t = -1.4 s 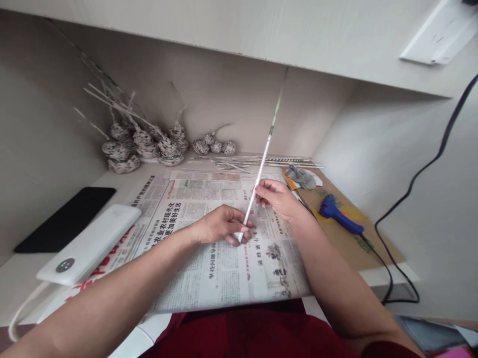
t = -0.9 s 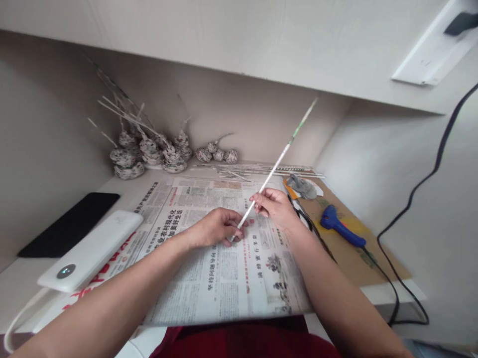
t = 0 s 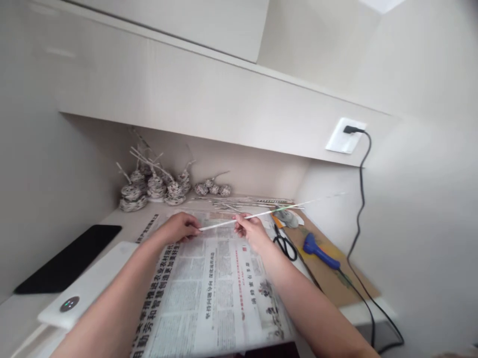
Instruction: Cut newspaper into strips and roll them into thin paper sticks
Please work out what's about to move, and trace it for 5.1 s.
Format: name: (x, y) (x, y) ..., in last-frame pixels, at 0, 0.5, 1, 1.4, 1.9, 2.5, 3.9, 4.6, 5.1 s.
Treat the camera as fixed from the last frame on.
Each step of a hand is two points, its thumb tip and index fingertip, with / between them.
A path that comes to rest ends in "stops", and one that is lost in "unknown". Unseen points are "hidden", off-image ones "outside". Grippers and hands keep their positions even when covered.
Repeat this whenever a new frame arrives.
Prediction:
long rolled newspaper stick: (267, 213) (264, 233) (282, 251) (276, 263) (276, 259) (252, 264) (238, 275) (240, 286) (239, 271)
left hand: (202, 233)/(201, 231) (186, 219)/(186, 219) (199, 213)/(198, 204) (204, 212)/(205, 210) (207, 213)/(208, 208) (201, 210)/(202, 206) (200, 207)/(201, 208) (194, 204)/(197, 206) (185, 201)/(188, 201)
right hand: (237, 216)/(235, 219) (224, 226)/(220, 225) (237, 235)/(235, 228) (239, 248)/(236, 238) (241, 237)/(237, 235) (244, 263)/(242, 245) (230, 272)/(231, 279) (241, 283)/(241, 302) (257, 299)/(260, 312)

